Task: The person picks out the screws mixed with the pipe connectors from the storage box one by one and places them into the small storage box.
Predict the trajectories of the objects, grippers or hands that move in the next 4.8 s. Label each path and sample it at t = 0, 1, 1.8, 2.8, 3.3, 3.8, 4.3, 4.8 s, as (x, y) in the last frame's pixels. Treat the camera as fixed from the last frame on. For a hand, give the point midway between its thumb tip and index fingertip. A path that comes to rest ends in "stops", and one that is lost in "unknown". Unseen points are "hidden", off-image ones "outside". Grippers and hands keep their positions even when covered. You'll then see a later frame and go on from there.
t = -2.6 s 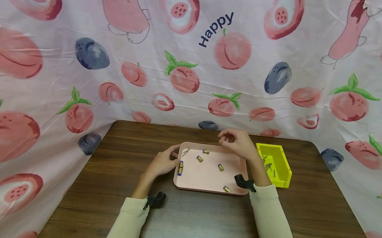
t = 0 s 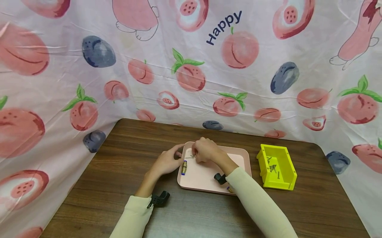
thin metal screw: hidden hidden (219, 152) (256, 151) (270, 157) (272, 157) (272, 157) hidden
right hand: (191, 157) (200, 154) (218, 152) (251, 152) (265, 154) (268, 156) (270, 155) (259, 148)

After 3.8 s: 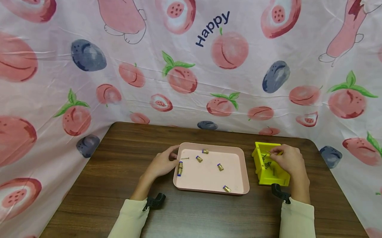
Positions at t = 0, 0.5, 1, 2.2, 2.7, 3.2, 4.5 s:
right hand: (263, 154) (265, 153) (254, 147) (212, 147) (194, 147) (183, 152) (181, 156)

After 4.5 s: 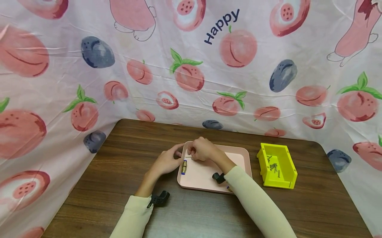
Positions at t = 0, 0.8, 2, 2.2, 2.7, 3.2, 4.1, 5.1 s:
thin metal screw: (189, 157) (194, 159) (219, 157) (223, 156) (234, 156) (251, 155) (271, 157) (272, 157)
right hand: (185, 155) (192, 156) (212, 158) (217, 158) (230, 157) (246, 155) (266, 155) (268, 154)

